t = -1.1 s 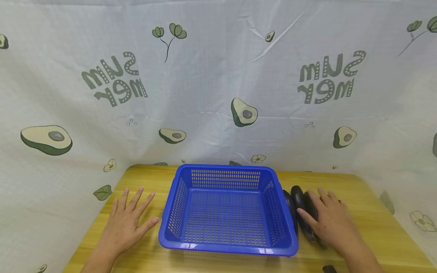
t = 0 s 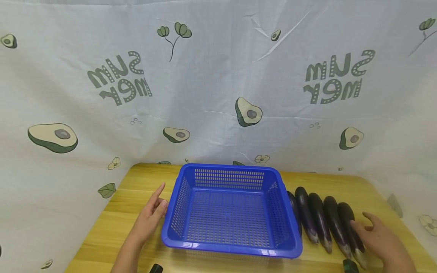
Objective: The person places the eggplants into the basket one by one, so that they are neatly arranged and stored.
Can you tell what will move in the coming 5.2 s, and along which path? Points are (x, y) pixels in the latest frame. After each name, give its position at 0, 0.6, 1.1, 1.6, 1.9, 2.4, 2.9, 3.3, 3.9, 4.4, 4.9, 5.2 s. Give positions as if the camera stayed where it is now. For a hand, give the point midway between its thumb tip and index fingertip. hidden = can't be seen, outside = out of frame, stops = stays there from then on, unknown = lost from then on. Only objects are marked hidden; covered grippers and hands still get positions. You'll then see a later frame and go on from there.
purple eggplant with pale green stem: (350, 228) (350, 228) (348, 225) (346, 221) (335, 215) (309, 200) (271, 190) (247, 190) (218, 194) (203, 205) (195, 207) (192, 210)
left hand: (172, 194) (181, 194) stops
right hand: (370, 221) (359, 219) unknown

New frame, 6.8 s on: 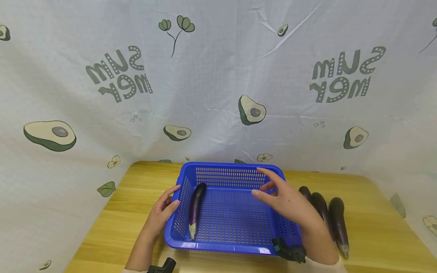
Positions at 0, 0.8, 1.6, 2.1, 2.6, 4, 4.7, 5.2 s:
dark purple eggplant: (339, 225) (339, 225) (339, 225) (339, 226) (344, 219) (244, 185) (208, 201) (205, 206)
right hand: (263, 180) (369, 208) (348, 212) (347, 213) (355, 204) (247, 170) (210, 188) (209, 195)

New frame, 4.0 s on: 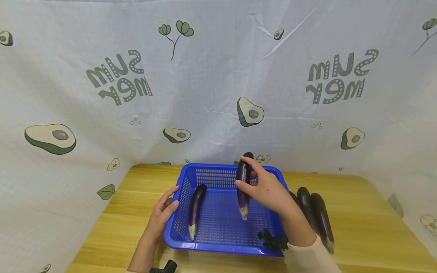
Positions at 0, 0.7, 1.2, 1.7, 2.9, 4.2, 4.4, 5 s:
dark purple eggplant: (243, 184) (208, 201) (205, 207) (203, 208) (209, 209) stops
right hand: (246, 171) (209, 189) (208, 196) (206, 194) (260, 177) (339, 209) (334, 208) (335, 209)

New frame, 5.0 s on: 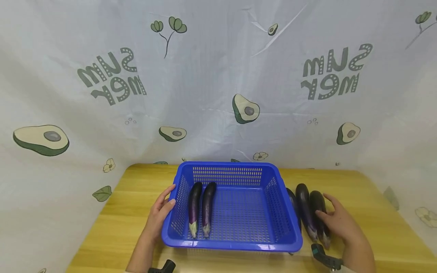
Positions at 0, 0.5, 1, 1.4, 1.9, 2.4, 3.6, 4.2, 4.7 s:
dark purple eggplant: (320, 217) (324, 203) (323, 201) (322, 198) (311, 196) (279, 184) (222, 198) (218, 206) (215, 209)
right hand: (332, 204) (343, 190) (337, 186) (337, 182) (324, 180) (284, 167) (223, 183) (220, 195) (219, 197)

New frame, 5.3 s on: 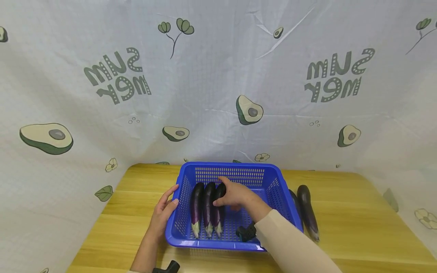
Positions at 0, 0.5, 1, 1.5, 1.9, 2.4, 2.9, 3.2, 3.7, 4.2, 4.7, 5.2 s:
dark purple eggplant: (308, 212) (308, 212) (308, 212) (308, 212) (308, 212) (308, 211) (310, 209) (318, 195) (313, 186) (256, 179) (235, 192) (231, 199)
right hand: (224, 191) (246, 173) (315, 179) (331, 196) (318, 202) (314, 202) (319, 198) (332, 186) (325, 173) (262, 167) (240, 179) (236, 187)

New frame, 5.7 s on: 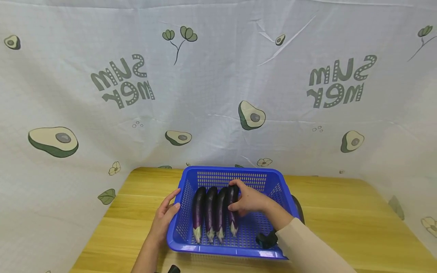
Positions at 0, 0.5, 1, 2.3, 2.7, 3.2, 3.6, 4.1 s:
right hand: (237, 197) (236, 202) (237, 203) (280, 177) (314, 186) (308, 205) (302, 208) (308, 210)

